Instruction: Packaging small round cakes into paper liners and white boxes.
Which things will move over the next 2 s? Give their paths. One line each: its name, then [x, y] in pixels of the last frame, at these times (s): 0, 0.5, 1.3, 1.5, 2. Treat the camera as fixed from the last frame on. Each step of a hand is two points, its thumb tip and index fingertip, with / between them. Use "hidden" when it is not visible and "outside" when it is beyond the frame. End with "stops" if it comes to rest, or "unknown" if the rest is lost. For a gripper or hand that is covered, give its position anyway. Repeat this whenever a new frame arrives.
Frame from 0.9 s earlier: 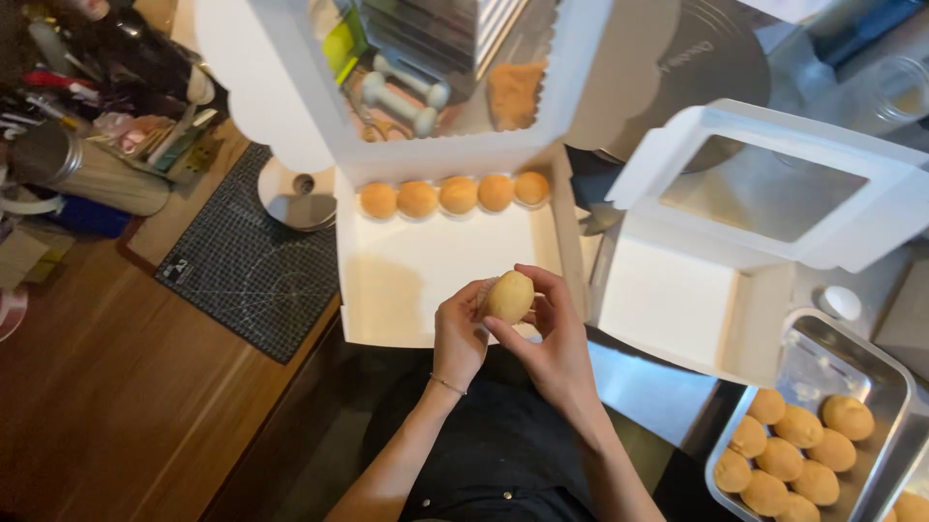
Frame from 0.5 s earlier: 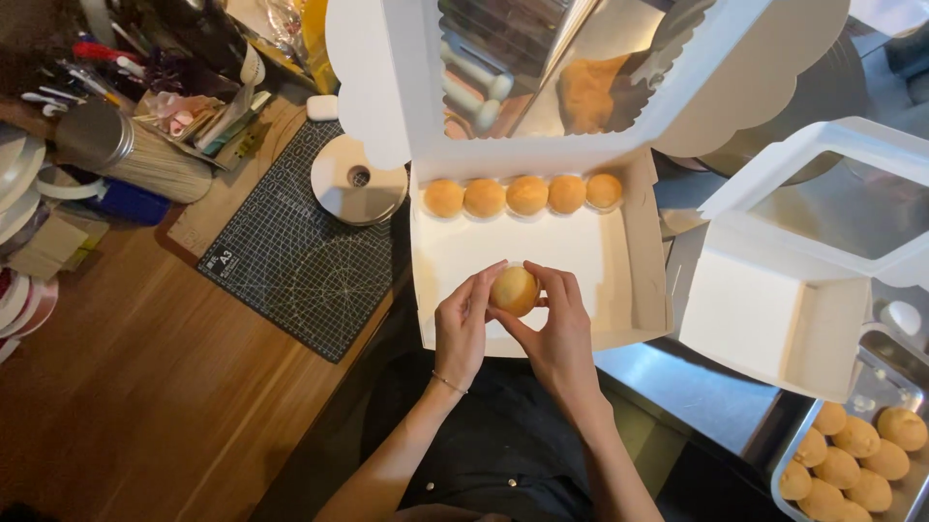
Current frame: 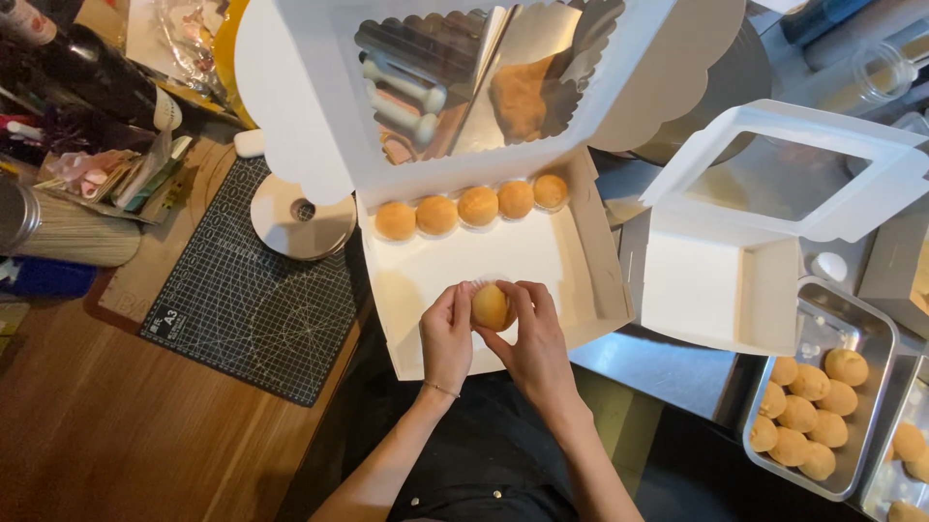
small round golden cake: [491, 306] [562, 292] [575, 232] [584, 234] [612, 242]
white paper cake liner: [489, 294] [552, 290] [581, 268] [588, 262] [606, 249]
left hand: [464, 287]/[483, 289] [549, 290]/[547, 278] [563, 247]/[556, 232] [560, 246]/[553, 230] [580, 287]/[582, 277]
right hand: [482, 329]/[506, 285] [571, 310]/[564, 264] [580, 257]/[582, 214] [581, 252]/[578, 216] [878, 288]/[900, 284]

